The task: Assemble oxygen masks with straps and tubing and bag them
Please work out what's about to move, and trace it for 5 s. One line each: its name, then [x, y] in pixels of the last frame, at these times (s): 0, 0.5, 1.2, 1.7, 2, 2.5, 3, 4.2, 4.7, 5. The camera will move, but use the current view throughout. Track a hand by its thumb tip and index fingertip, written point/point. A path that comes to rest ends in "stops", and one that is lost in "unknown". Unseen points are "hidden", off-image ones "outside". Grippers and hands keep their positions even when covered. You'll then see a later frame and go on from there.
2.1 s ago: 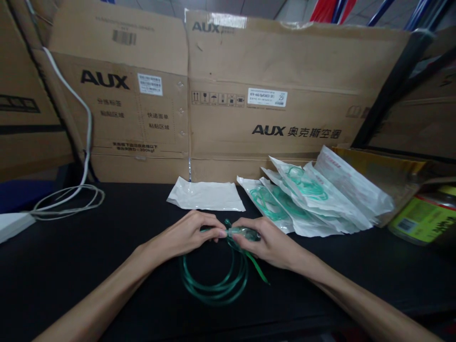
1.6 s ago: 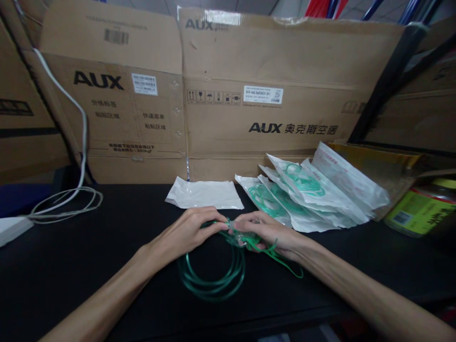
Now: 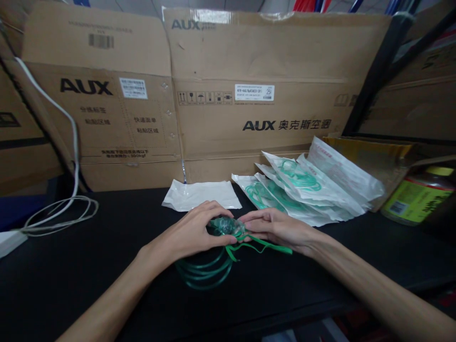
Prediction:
green oxygen mask with strap and coiled tubing: [217, 245] [217, 248] [226, 245] [226, 246] [226, 246] [225, 245] [225, 242] [227, 238] [229, 242] [230, 245]
small metal nose clip: [241, 228] [248, 221] [241, 229] [239, 227] [237, 225] [236, 223] [236, 220] [236, 217] [237, 221] [235, 226]
left hand: [236, 241]/[235, 221] [234, 245]/[236, 222] [234, 231]/[234, 223] [234, 231]/[236, 227] [234, 230]/[234, 225] [233, 228]/[234, 224] [230, 223]/[230, 221] [231, 220]/[231, 216] [230, 227]/[234, 229] [230, 228]/[234, 231]
right hand: [242, 226]/[235, 223] [242, 215]/[244, 217] [240, 226]/[237, 226] [240, 225]/[237, 227] [241, 227]/[235, 230] [244, 229]/[237, 228] [245, 228]/[236, 224] [245, 232]/[238, 220] [250, 231]/[240, 228] [248, 235]/[238, 232]

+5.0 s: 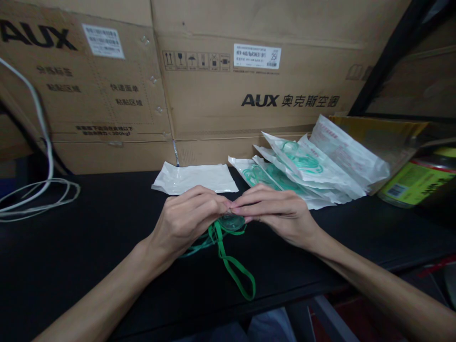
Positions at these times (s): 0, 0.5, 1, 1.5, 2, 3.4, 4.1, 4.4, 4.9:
green oxygen mask with strap and coiled tubing: [224, 230] [227, 228] [228, 224] [228, 223] [228, 224] [229, 213] [235, 209] [239, 214] [236, 218]
small metal nose clip: [231, 209] [234, 207] [233, 203] [235, 201] [234, 203] [240, 190] [239, 187] [239, 189] [235, 192]
left hand: [225, 212]/[229, 214] [229, 213]/[232, 208] [228, 208]/[230, 207] [228, 208]/[228, 210] [228, 209]/[229, 209] [239, 191]/[232, 189] [237, 198]/[234, 193] [240, 199]/[239, 198] [238, 202]/[233, 203]
right hand: [245, 219]/[233, 215] [245, 224]/[237, 214] [244, 221]/[236, 201] [247, 222]/[240, 206] [247, 223]/[240, 208] [240, 205]/[241, 191] [244, 199]/[242, 187] [243, 203]/[240, 190] [247, 195]/[235, 194]

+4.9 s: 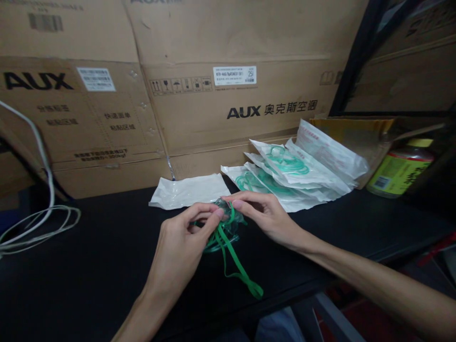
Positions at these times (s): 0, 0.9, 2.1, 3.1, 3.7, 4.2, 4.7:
green oxygen mask with strap and coiled tubing: [224, 228] [225, 232] [228, 232] [226, 233] [228, 224] [235, 229] [239, 228]
small metal nose clip: [222, 203] [225, 210] [229, 212] hidden [221, 211] [221, 217] [224, 211]
left hand: [225, 213]/[223, 214] [228, 215]/[229, 210] [233, 221]/[230, 215] [228, 220]/[230, 220] [219, 218]/[220, 221] [218, 219]/[219, 227] [220, 212]/[221, 216]
right hand: [232, 206]/[222, 206] [228, 220]/[223, 209] [230, 224]/[225, 208] [231, 225]/[220, 209] [228, 222]/[217, 204] [230, 222]/[225, 212] [232, 213]/[227, 216]

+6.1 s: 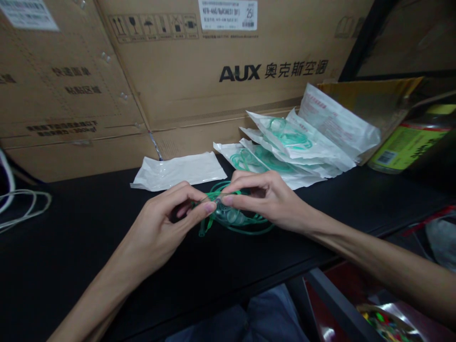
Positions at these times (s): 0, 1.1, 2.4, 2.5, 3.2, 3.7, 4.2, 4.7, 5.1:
green oxygen mask with strap and coiled tubing: [233, 214] [223, 201] [217, 215] [217, 216] [217, 214] [229, 210] [237, 196] [249, 199] [253, 203]
small metal nose clip: [217, 200] [210, 195] [217, 214] [218, 216] [215, 214] [219, 195] hidden hidden hidden
left hand: [212, 206]/[209, 212] [215, 199]/[213, 207] [204, 210]/[208, 209] [204, 212]/[207, 211] [200, 208]/[203, 213] [206, 201]/[202, 212] [232, 176]/[241, 161] [251, 181]/[254, 176] [250, 185]/[255, 182]
right hand: [222, 202]/[216, 205] [210, 213]/[209, 192] [220, 236]/[215, 217] [220, 238]/[215, 220] [218, 233]/[211, 213] [213, 235]/[207, 180] [237, 176]/[224, 145] [261, 187]/[245, 155] [263, 190]/[248, 161]

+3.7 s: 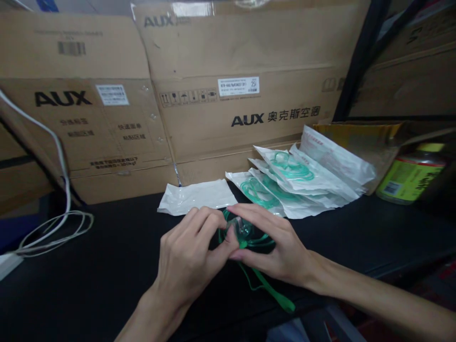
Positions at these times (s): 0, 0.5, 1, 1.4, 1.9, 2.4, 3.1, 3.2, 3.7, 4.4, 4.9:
green oxygen mask with strap and coiled tubing: [245, 236] [251, 224] [260, 227] [263, 230] [251, 230] [253, 237] [246, 232] [244, 235] [241, 231] [249, 222] [253, 233]
left hand: [226, 227]/[224, 236] [245, 207]/[253, 196] [261, 212]/[263, 208] [260, 215]/[265, 213] [213, 213]/[227, 215] [229, 252]/[232, 244] [239, 249]/[241, 249] [228, 247]/[242, 242] [268, 242]/[255, 235] [259, 230]/[250, 221] [241, 206]/[230, 197]
right hand: [233, 256]/[229, 212] [250, 208]/[240, 183] [269, 217]/[256, 192] [271, 220]/[258, 199] [277, 223]/[262, 207] [265, 252]/[259, 226] [254, 236]/[249, 222] [254, 241]/[248, 225] [257, 249]/[243, 231] [272, 221]/[260, 217] [255, 215]/[252, 217]

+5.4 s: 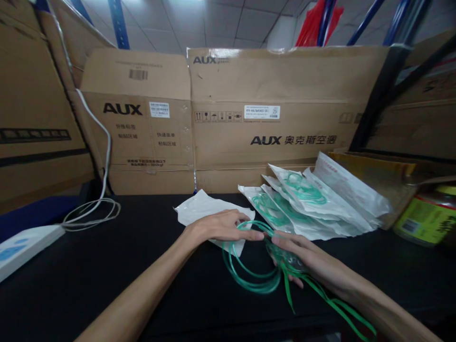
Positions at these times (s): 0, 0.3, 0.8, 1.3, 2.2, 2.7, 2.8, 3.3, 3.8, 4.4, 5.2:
green oxygen mask with strap and coiled tubing: [264, 256] [260, 257] [256, 233] [262, 240] [258, 206] [266, 216] [265, 217] [264, 218] [263, 220] [265, 225] [266, 237]
empty white packaging pouch: [212, 218] [207, 221] [199, 214] [199, 216] [201, 217] [201, 217] [201, 217] [201, 217] [201, 217] [201, 217] [204, 220]
left hand: [259, 236]/[249, 227] [250, 240]/[249, 235] [249, 217]/[251, 212] [256, 224]/[255, 222] [244, 188]/[248, 202] [260, 202]/[262, 211] [259, 205]/[262, 218] [261, 206]/[260, 229] [249, 201]/[253, 211] [256, 212]/[252, 219] [219, 237]/[219, 233]
right hand: [270, 237]/[265, 246] [258, 234]/[252, 233] [254, 212]/[252, 207] [258, 225]/[254, 215] [263, 197]/[258, 194] [259, 203]/[257, 202] [259, 203]/[259, 204] [260, 202]/[260, 206] [257, 205]/[256, 208] [257, 206]/[254, 203] [253, 215]/[259, 214]

